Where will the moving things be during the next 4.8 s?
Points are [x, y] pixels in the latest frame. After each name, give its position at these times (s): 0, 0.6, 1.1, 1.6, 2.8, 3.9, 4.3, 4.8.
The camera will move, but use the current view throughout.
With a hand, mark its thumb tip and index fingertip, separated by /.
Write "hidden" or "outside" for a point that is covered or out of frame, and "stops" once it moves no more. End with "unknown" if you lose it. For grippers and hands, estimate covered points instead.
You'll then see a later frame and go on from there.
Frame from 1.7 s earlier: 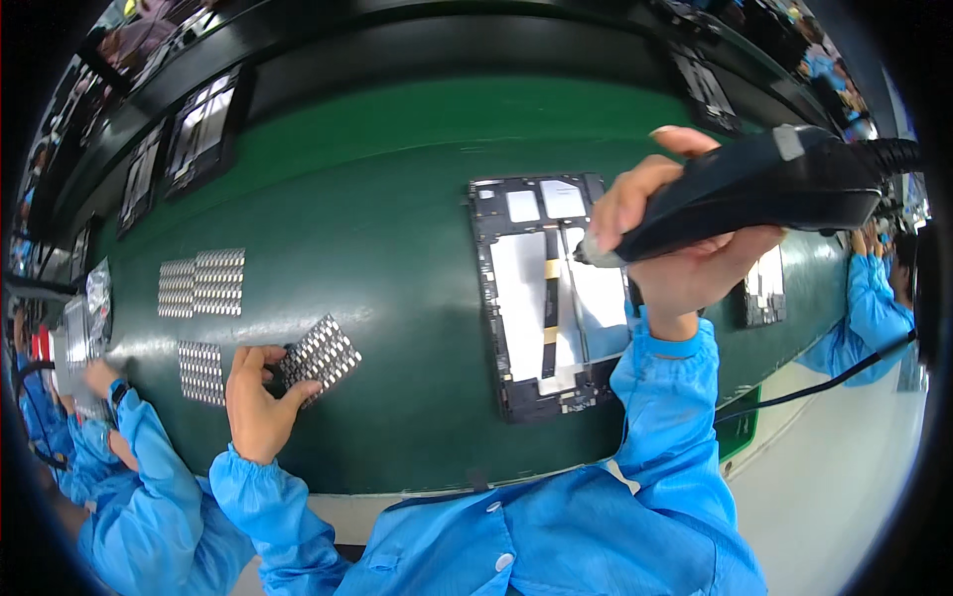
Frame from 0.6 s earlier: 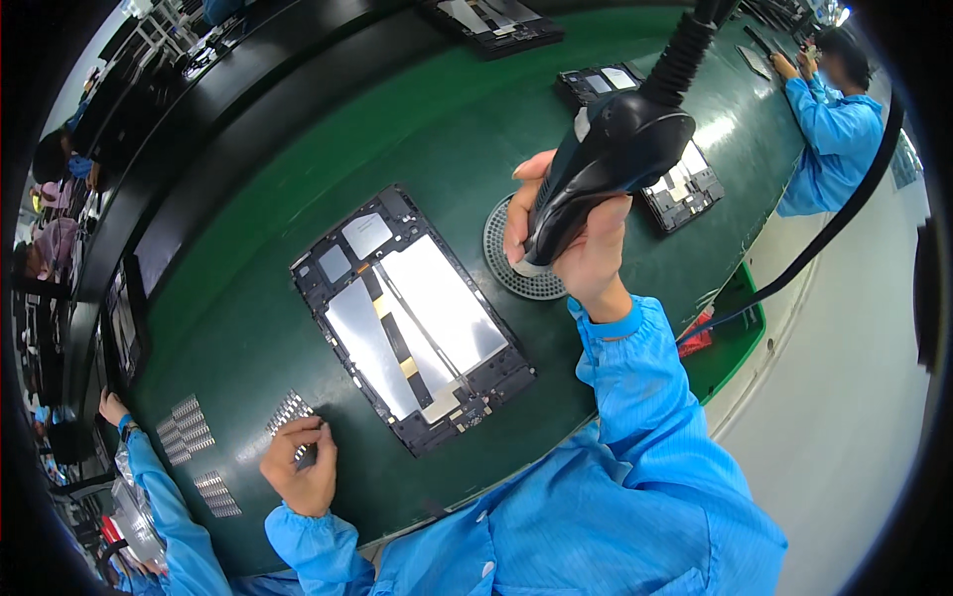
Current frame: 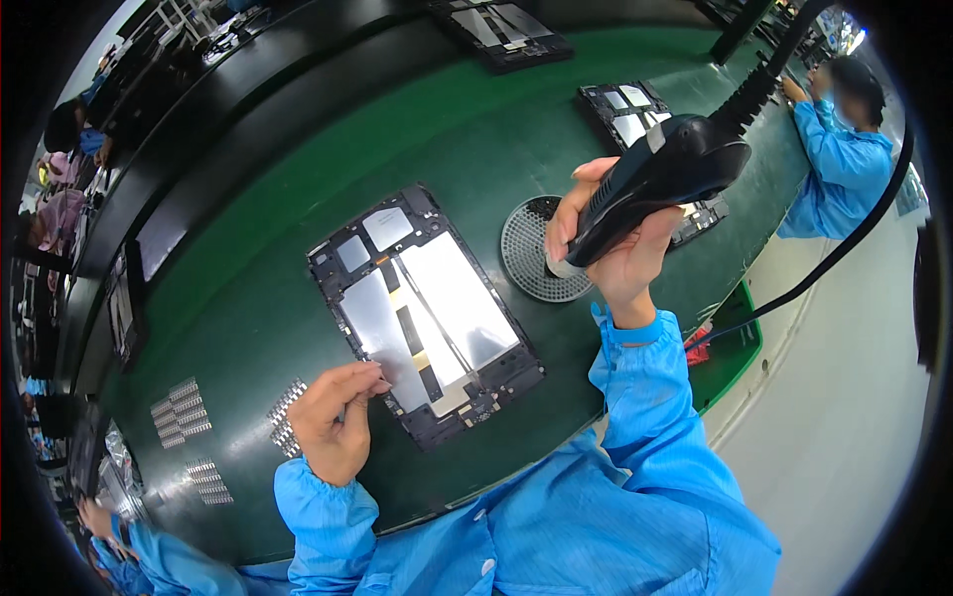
black electric screwdriver: [652, 182] [630, 184] [545, 159] [285, 222] [414, 206] [413, 383] [421, 375] [468, 346]
open tablet chassis: [424, 314] [424, 314] [424, 314] [424, 314] [409, 271] [185, 229] stops
open tablet chassis: [655, 156] [655, 156] [655, 156] [655, 156] [655, 156] [641, 162] [640, 153] [642, 104]
left hand: [365, 382]/[374, 373] [325, 388]/[333, 375] [386, 403]/[387, 385] [341, 392]/[341, 378] [445, 392]/[427, 364] [630, 256]/[639, 204] [619, 241]/[628, 197] [611, 134]/[627, 121]
right hand: [689, 223]/[572, 166] [656, 224]/[548, 178] [667, 186]/[448, 147] [304, 254]/[268, 242] [503, 241]/[342, 211] [443, 391]/[430, 466] [459, 389]/[442, 461] [499, 342]/[442, 412]

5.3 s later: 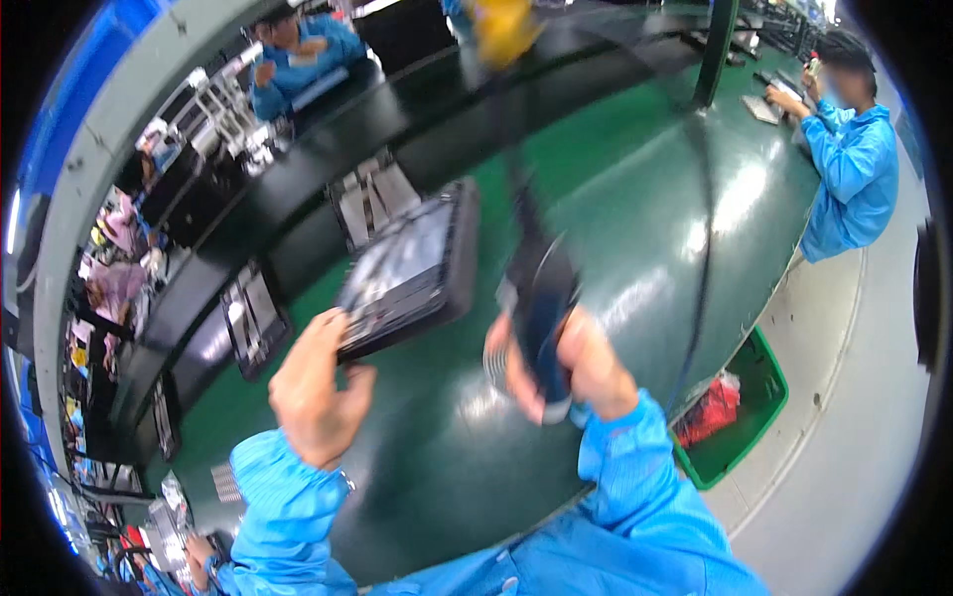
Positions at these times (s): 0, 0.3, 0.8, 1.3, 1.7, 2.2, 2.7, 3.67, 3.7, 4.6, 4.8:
black electric screwdriver: [539, 316] [595, 274] [564, 256] [577, 248] [610, 232] [463, 346] [372, 375] [357, 376] [358, 376] [383, 386] [400, 384]
sheet of small metal clips: [337, 485] [337, 485] [337, 485] [337, 485] [337, 485] [337, 485] [337, 485] [337, 485] [337, 485] [356, 479] [359, 478]
open tablet chassis: [405, 271] [395, 427] [438, 422] [453, 414] [469, 414] stops
left hand: [344, 363]/[337, 316] [372, 522]/[363, 498] [461, 500]/[450, 492] [478, 489]/[473, 487] [450, 473]/[443, 468] [400, 444]/[398, 436] [411, 419]/[403, 416] [408, 419]/[412, 422] [409, 419]/[413, 422] [359, 491]/[333, 475] [364, 487]/[338, 472]
right hand: [580, 329]/[493, 349] [630, 301]/[533, 279] [577, 275]/[518, 257] [588, 266]/[532, 252] [637, 255]/[553, 231] [559, 372]/[396, 348] [394, 412]/[342, 378] [370, 408]/[339, 382] [371, 409]/[339, 383] [354, 432]/[338, 388] [366, 417]/[360, 385]

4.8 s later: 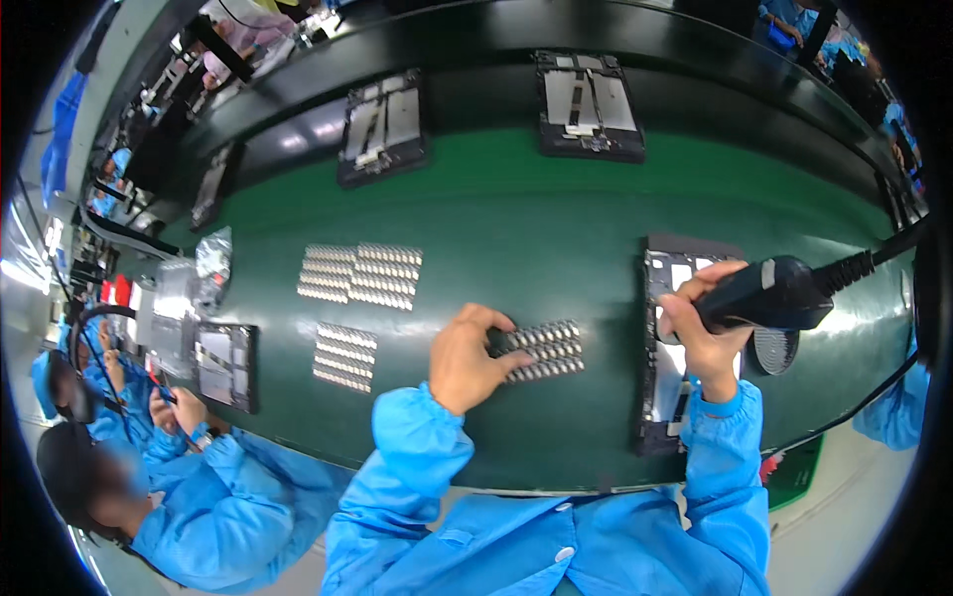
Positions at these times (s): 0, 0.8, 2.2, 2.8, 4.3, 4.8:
black electric screwdriver: [756, 297] [683, 273] [853, 342] [872, 350] [798, 269] [830, 293]
sheet of small metal clips: [539, 350] [520, 347] [538, 343] stops
open tablet chassis: [682, 346] [682, 346] [682, 346] [682, 346] [682, 346] [705, 345]
left hand: [527, 361]/[506, 328] [493, 339]/[488, 334] [596, 370]/[601, 362] [629, 373]/[637, 363] [638, 368]/[656, 360] [671, 451]/[690, 430]
right hand: [666, 299]/[703, 268] [625, 301]/[662, 244] [801, 324]/[825, 314] [821, 322]/[847, 311] [700, 275]/[729, 250] [741, 274]/[778, 248]

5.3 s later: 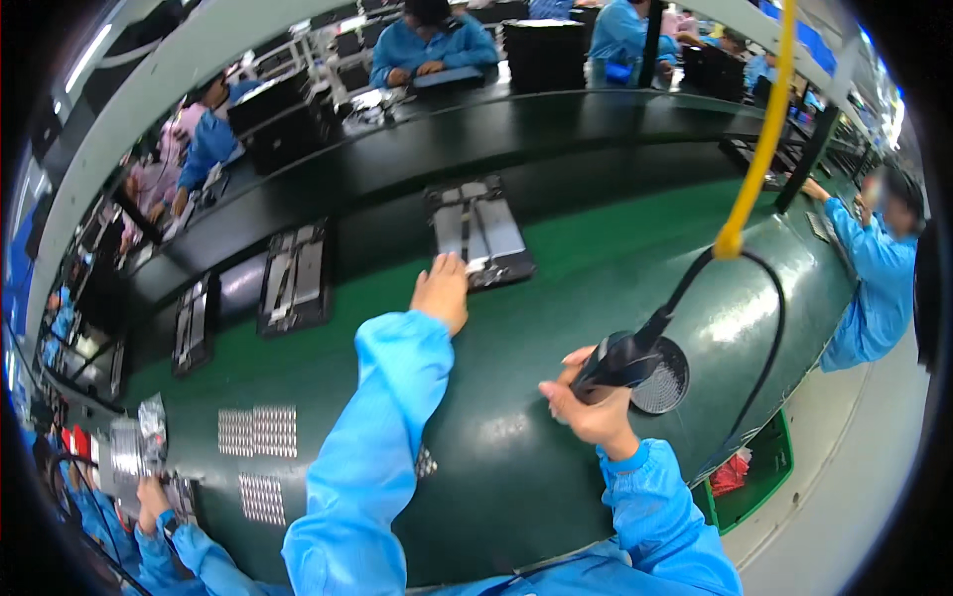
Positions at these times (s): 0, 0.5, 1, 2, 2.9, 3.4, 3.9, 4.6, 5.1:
black electric screwdriver: [614, 367] [555, 371] [543, 353] [740, 286] [761, 298] [758, 291] [749, 288] [749, 275] [759, 271]
open tablet chassis: [295, 277] [286, 274] [254, 287] [585, 407] [616, 379] stops
round perforated screw tray: [657, 374] [657, 374] [657, 374] [657, 374] [676, 328] [670, 323] [668, 306] [656, 344] [675, 370]
left hand: [452, 299]/[457, 264] [269, 342]/[274, 298] [205, 308]/[199, 283] [594, 495]/[614, 406] [680, 362]/[689, 284] [679, 351]/[684, 279] [679, 331]/[681, 261] [649, 315]/[628, 317] [613, 455]/[614, 402]
right hand: [544, 390]/[569, 356] [532, 386]/[550, 361] [531, 379]/[549, 354] [715, 291]/[733, 281] [730, 294]/[745, 287] [723, 291]/[739, 283] [719, 288]/[731, 286] [729, 279]/[741, 275] [733, 272]/[751, 262]

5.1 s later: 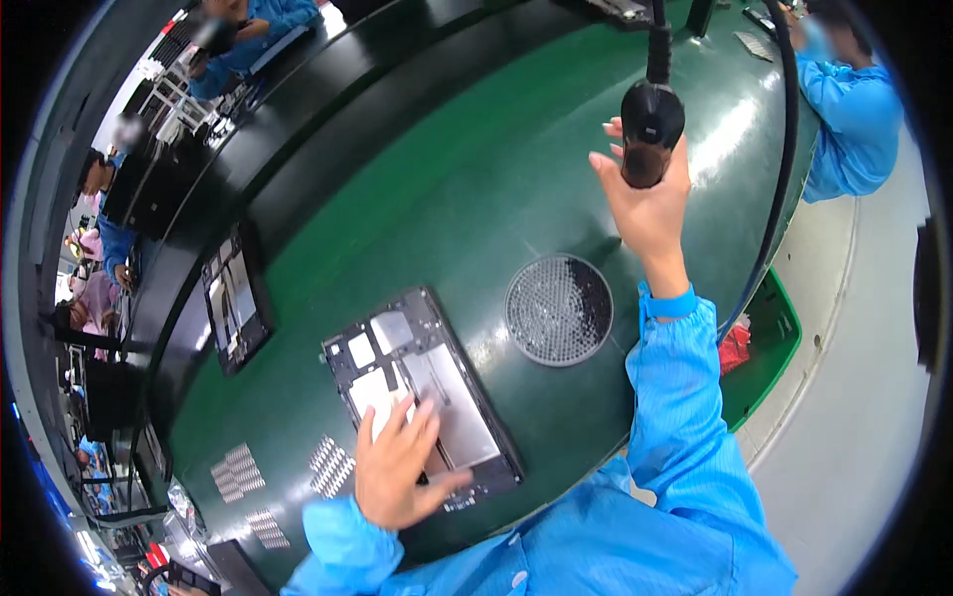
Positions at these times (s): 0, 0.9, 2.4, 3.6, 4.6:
black electric screwdriver: [649, 131] [439, 299] [539, 204] [436, 389] [298, 392]
left hand: [462, 474]/[434, 419] [368, 432]/[315, 397] [374, 429]/[373, 419] [372, 411]/[371, 410] [379, 402]/[379, 406]
right hand: [594, 149]/[629, 119] [383, 389]/[408, 317] [455, 252]/[483, 221] [379, 380]/[390, 324] [298, 424]/[286, 393]

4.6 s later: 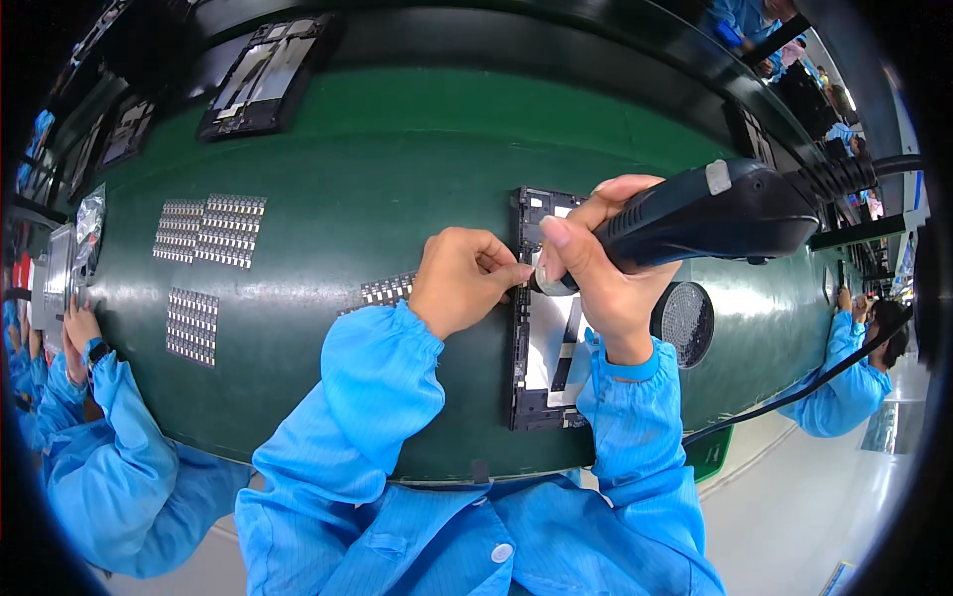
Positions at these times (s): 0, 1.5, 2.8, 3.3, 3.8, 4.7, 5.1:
black electric screwdriver: [692, 219] [770, 255] [780, 262] [773, 257] [772, 257] [706, 241] [675, 233]
left hand: [525, 271]/[509, 274] [484, 273]/[481, 185] [500, 279]/[493, 190] [500, 280]/[491, 190] [499, 279]/[490, 192] [515, 272]/[506, 195] [516, 272]/[506, 197]
right hand: [548, 225]/[590, 187] [713, 227]/[730, 230] [719, 228]/[743, 233] [710, 225]/[729, 230] [708, 224]/[727, 229] [540, 239]/[591, 200] [520, 240]/[570, 205]

